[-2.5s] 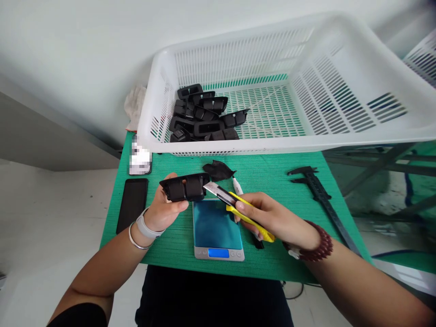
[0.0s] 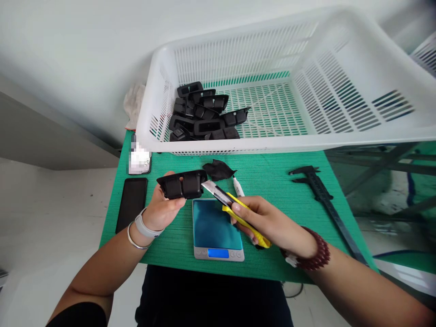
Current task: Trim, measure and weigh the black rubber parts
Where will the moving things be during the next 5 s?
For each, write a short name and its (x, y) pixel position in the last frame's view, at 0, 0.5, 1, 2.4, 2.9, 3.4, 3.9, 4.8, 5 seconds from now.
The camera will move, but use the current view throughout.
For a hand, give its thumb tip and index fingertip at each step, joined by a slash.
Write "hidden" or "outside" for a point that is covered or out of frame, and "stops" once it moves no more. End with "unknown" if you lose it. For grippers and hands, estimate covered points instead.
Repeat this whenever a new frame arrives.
black rectangular rubber part: (182, 184) (181, 178) (182, 178) (199, 193) (198, 193) (192, 185) (184, 176) (187, 179) (174, 175)
yellow utility knife: (236, 210) (239, 194) (235, 200) (239, 200) (243, 196) (242, 192) (285, 212) (311, 226) (311, 226)
black vernier caliper: (326, 202) (326, 202) (326, 202) (326, 202) (326, 202) (326, 202) (326, 202) (307, 205) (268, 207)
left hand: (186, 198)/(178, 183) (178, 188)/(172, 169) (172, 180)/(173, 162) (201, 216)/(196, 181) (202, 219)/(196, 183) (195, 201)/(189, 174) (176, 175)/(187, 168) (193, 191)/(185, 168) (177, 184)/(174, 168)
right hand: (230, 204)/(234, 223) (234, 196)/(241, 213) (228, 202)/(235, 213) (233, 201)/(234, 199) (234, 200)/(235, 198) (233, 194)/(237, 191) (290, 207)/(297, 188) (321, 213)/(318, 204) (289, 209)/(283, 201)

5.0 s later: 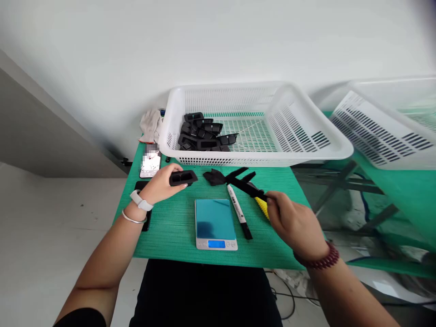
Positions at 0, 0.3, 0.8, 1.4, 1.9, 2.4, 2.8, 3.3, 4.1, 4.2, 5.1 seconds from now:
black rectangular rubber part: (183, 177) (170, 167) (200, 179) (202, 186) (206, 184) (201, 185) (200, 182) (200, 183) (200, 183) (199, 183) (194, 188)
black vernier caliper: (253, 191) (242, 188) (231, 186) (226, 187) (226, 187) (227, 187) (227, 185) (225, 185) (225, 186) (225, 186) (222, 190)
left hand: (186, 185)/(183, 172) (174, 175)/(173, 164) (198, 189)/(195, 167) (201, 194)/(199, 180) (205, 209)/(206, 177) (198, 189)/(198, 181) (190, 180)/(196, 179) (182, 176)/(198, 181) (182, 174)/(198, 179) (181, 172)/(199, 178) (193, 177)/(198, 180)
right hand: (269, 201)/(265, 197) (254, 199)/(250, 195) (227, 192)/(236, 194) (226, 197)/(227, 187) (224, 198)/(226, 192) (225, 198)/(230, 187) (225, 196)/(239, 190) (231, 194)/(235, 190) (233, 193)/(232, 191) (232, 194)/(232, 190) (228, 197)/(226, 192)

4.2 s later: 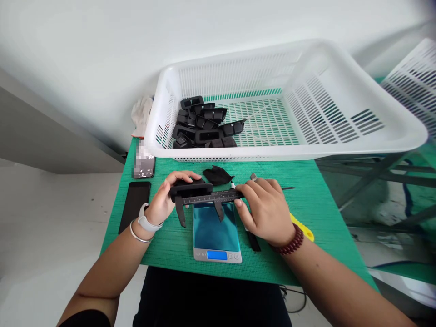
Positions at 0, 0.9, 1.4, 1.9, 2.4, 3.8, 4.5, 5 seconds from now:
black rectangular rubber part: (191, 190) (185, 195) (185, 197) (177, 192) (177, 191) (179, 183) (188, 183) (189, 190)
black vernier caliper: (221, 196) (217, 202) (215, 204) (213, 201) (213, 201) (228, 183) (217, 198) (223, 206)
left hand: (167, 178)/(191, 183) (184, 182)/(191, 185) (184, 183)/(190, 185) (175, 178)/(182, 181) (175, 178)/(182, 179) (171, 180)/(177, 168) (182, 186)/(185, 165) (181, 186)/(187, 168)
right hand: (234, 199)/(235, 193) (228, 204)/(228, 195) (222, 213)/(225, 196) (226, 206)/(221, 191) (223, 208)/(223, 196) (240, 192)/(242, 181) (227, 209)/(231, 196) (224, 212)/(249, 209)

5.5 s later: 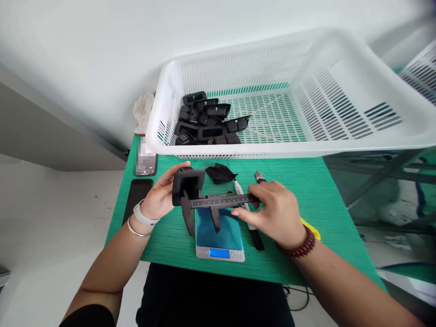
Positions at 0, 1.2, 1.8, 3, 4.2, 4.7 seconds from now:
black rectangular rubber part: (188, 185) (182, 187) (186, 188) (190, 186) (203, 202) (203, 189)
black vernier caliper: (228, 200) (240, 189) (243, 182) (246, 185) (248, 184) (248, 180)
left hand: (180, 181)/(185, 164) (177, 195)/(185, 163) (187, 204)/(179, 177) (192, 201)/(181, 169) (192, 200)/(198, 183) (202, 206)/(185, 191)
right hand: (228, 207)/(257, 209) (241, 196)/(257, 193) (242, 186)/(265, 195) (241, 188)/(262, 197) (244, 189)/(260, 189) (246, 189)/(252, 182)

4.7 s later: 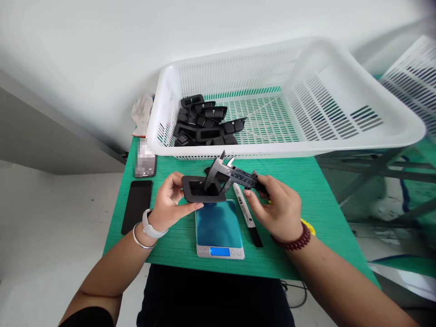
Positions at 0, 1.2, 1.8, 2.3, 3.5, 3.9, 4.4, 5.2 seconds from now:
black rectangular rubber part: (203, 189) (213, 200) (212, 203) (201, 187) (190, 179) (188, 177) (191, 180) (186, 178)
black vernier caliper: (246, 179) (240, 184) (242, 187) (275, 193) (288, 184) (298, 200) stops
black cloth strip: (211, 171) (211, 171) (211, 171) (211, 171) (211, 171) (216, 174) (214, 174) (214, 195)
left hand: (202, 205)/(186, 191) (210, 213)/(200, 196) (211, 215)/(202, 197) (196, 199)/(190, 174) (193, 188)/(187, 176) (191, 185)/(185, 174) (193, 187)/(187, 177) (188, 184)/(183, 175)
right hand: (244, 188)/(250, 181) (240, 191)/(248, 190) (240, 191)/(254, 194) (275, 201)/(278, 193) (268, 177)/(266, 175) (223, 179)/(221, 174) (220, 180)/(218, 179) (237, 178)/(234, 182)

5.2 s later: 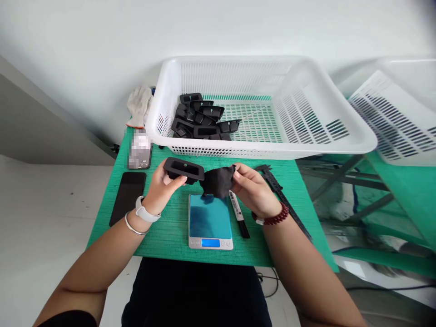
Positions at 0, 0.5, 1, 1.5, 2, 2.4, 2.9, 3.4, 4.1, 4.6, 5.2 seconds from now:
black rectangular rubber part: (184, 170) (184, 170) (184, 169) (180, 165) (166, 156) (165, 156) (166, 157) (165, 156) (161, 157) (180, 172) (192, 182)
black cloth strip: (218, 182) (214, 178) (217, 173) (206, 190) (194, 186) (194, 181) (196, 177) (194, 177) (189, 177) (187, 178) (193, 191)
left hand: (186, 176)/(181, 168) (186, 175)/(182, 169) (185, 175)/(181, 168) (179, 167)/(183, 160) (171, 163)/(162, 154) (172, 163)/(161, 151) (173, 162)/(163, 150) (171, 162)/(161, 150) (165, 160)/(157, 148) (186, 183)/(182, 162) (199, 194)/(195, 175)
right hand: (234, 172)/(230, 176) (224, 170)/(224, 174) (232, 167)/(231, 171) (229, 180)/(227, 184) (220, 178)/(223, 183) (222, 173)/(223, 179) (223, 171)/(222, 174) (210, 165)/(209, 167) (201, 177)/(205, 179) (207, 179)/(210, 181) (204, 183)/(208, 186)

